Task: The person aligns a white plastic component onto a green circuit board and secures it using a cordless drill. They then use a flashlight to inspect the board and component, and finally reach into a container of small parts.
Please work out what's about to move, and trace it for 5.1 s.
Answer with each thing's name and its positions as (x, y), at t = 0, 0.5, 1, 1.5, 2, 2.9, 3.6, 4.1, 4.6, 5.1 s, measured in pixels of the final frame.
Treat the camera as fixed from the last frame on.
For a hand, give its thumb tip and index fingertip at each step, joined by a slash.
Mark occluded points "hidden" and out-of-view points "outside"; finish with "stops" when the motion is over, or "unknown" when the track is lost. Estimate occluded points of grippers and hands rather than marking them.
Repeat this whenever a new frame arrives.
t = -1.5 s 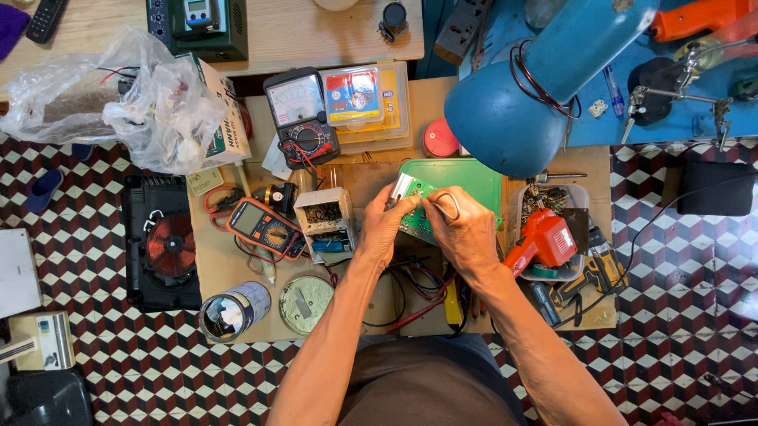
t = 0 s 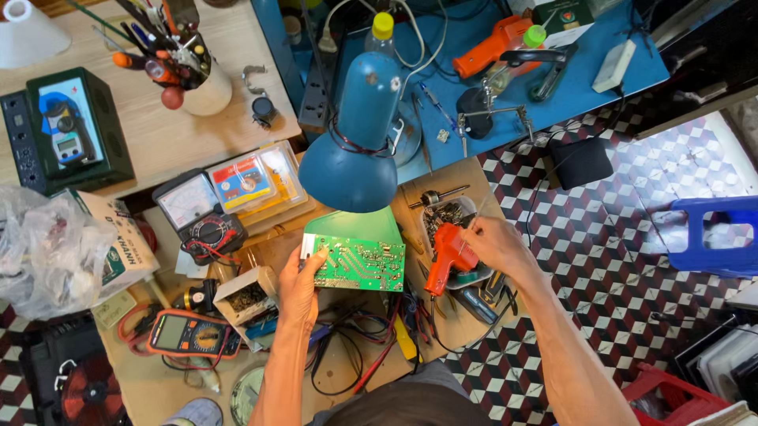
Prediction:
looped white wire tool: (477, 214) (438, 132) (431, 109) stops
right hand: (463, 232)/(470, 240) (440, 172)/(447, 167) (385, 170)/(383, 163) (377, 174)/(379, 173) (332, 246)/(330, 240) (321, 250)/(323, 246) (341, 266)/(323, 247) (338, 266)/(325, 245) (527, 296)/(525, 286) (506, 271)/(513, 275)

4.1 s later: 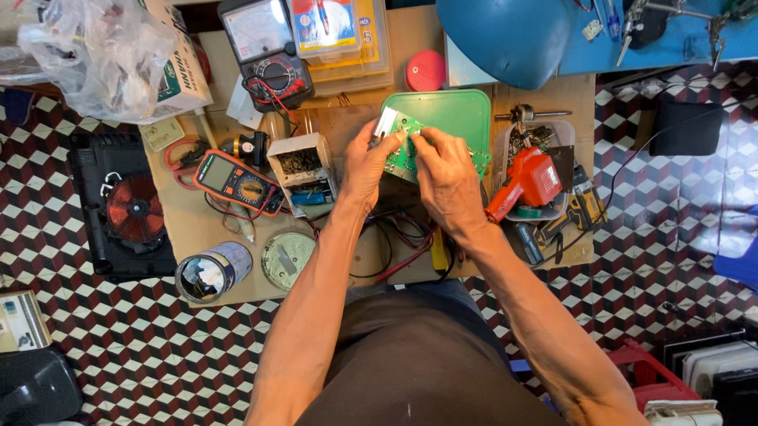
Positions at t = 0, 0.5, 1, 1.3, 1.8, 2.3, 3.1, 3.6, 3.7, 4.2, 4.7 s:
yellow and black cordless drill: (570, 213) (570, 213) (570, 213) (570, 213) (605, 215) (710, 291) (558, 230) (554, 224) (555, 223) (554, 219) (541, 197)
left hand: (398, 137)/(394, 116) (397, 129)/(394, 110) (401, 134)/(397, 114) (402, 131)/(398, 114) (403, 134)/(400, 115) (391, 119)/(388, 100) (399, 126)/(394, 105) stops
right hand: (419, 159)/(415, 128) (597, 255)/(597, 245) (562, 224)/(566, 230) (552, 220)/(546, 224) (564, 223)/(574, 223) (694, 286)/(710, 271) (528, 226)/(533, 217) (527, 224)/(528, 218) (526, 225)/(529, 217) (522, 218)/(525, 208) (506, 200)/(518, 168)

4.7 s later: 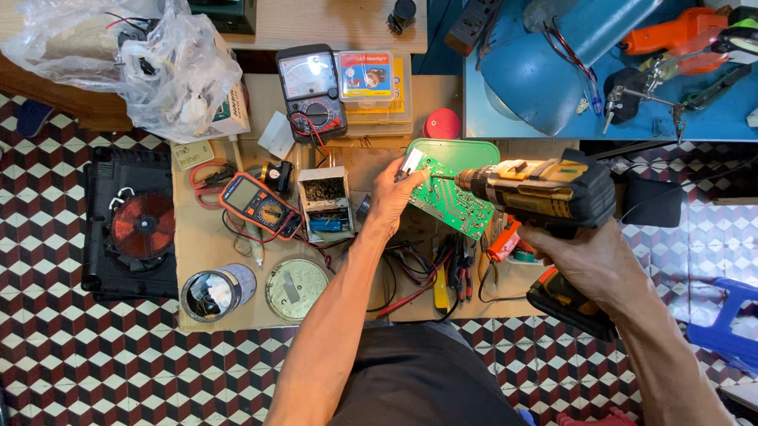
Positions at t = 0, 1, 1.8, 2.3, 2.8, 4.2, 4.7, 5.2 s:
green circuit board: (448, 194) (450, 196) (451, 195) (449, 196) (449, 197) (444, 202) (443, 211) (444, 215)
yellow and black cordless drill: (557, 219) (550, 202) (543, 200) (540, 199) (538, 200) (710, 358) (540, 311) (549, 299)
left hand: (425, 174)/(420, 158) (426, 175)/(419, 157) (427, 175)/(420, 157) (426, 175)/(420, 158) (425, 176)/(419, 158) (423, 180)/(418, 162) (427, 186)/(422, 170) (428, 191)/(419, 172)
right hand: (519, 233)/(527, 210) (512, 218)/(511, 194) (517, 220)/(514, 202) (511, 223)/(509, 197) (503, 219)/(507, 194) (681, 350)/(692, 327) (546, 307)/(534, 298) (495, 255)/(494, 247)

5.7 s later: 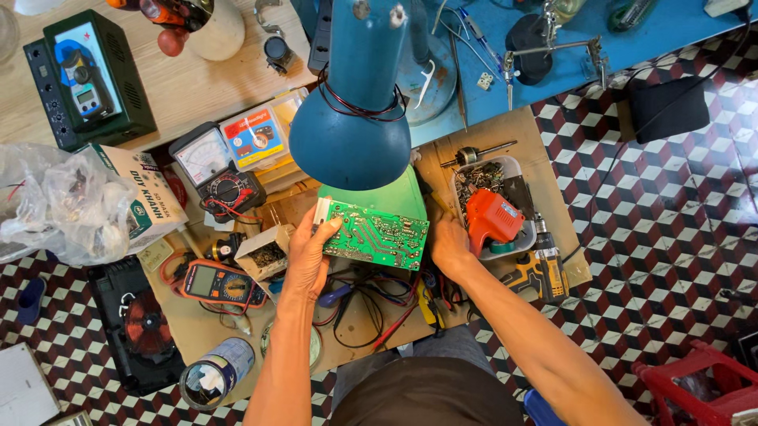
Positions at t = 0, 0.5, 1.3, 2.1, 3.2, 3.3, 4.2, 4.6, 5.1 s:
looped white wire tool: (465, 40) (465, 40) (465, 40) (465, 40) hidden hidden hidden hidden (408, 213)
right hand: (442, 240)/(441, 218) (416, 218)/(435, 203) (428, 208)/(437, 205) (392, 181)/(401, 175) (462, 54)/(472, 41) (470, 36)/(472, 21) (477, 53)/(484, 34) (495, 25)/(508, 39) (380, 212)/(372, 205)

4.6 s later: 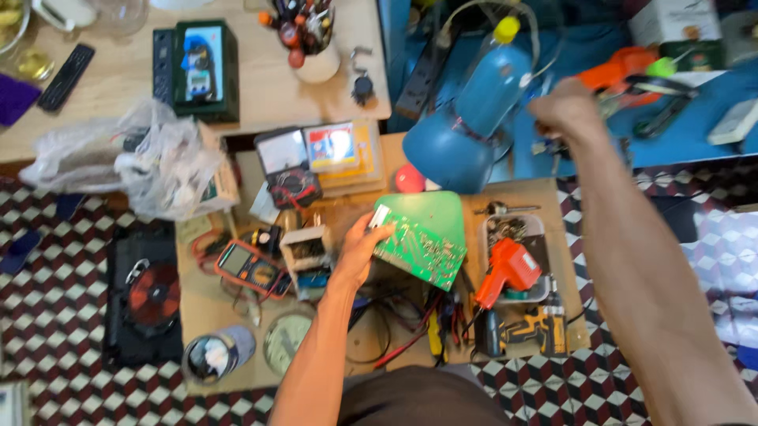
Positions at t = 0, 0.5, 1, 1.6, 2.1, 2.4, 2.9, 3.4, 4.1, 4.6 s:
looped white wire tool: hidden (466, 222) (436, 211) (414, 207) (412, 204) (416, 207) (407, 204) stops
right hand: (540, 113)/(549, 125) (441, 220)/(435, 214) (416, 216)/(412, 211) (401, 212)/(404, 206) (398, 209)/(403, 205) stops

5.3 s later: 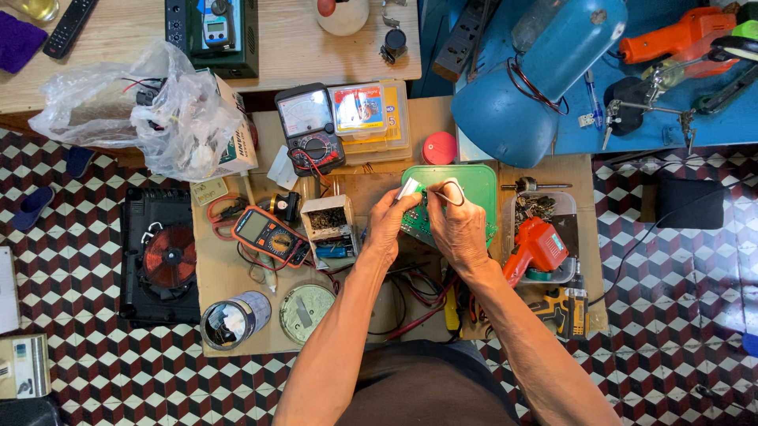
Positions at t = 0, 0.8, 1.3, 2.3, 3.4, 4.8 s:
looped white wire tool: (449, 191) (453, 189) (451, 191) (554, 221) (569, 120) (569, 120)
right hand: (430, 192)/(436, 190) (432, 190)/(438, 187) (432, 191)/(436, 190) (527, 211)/(526, 207) (462, 193)/(466, 189) (420, 195)/(425, 188)

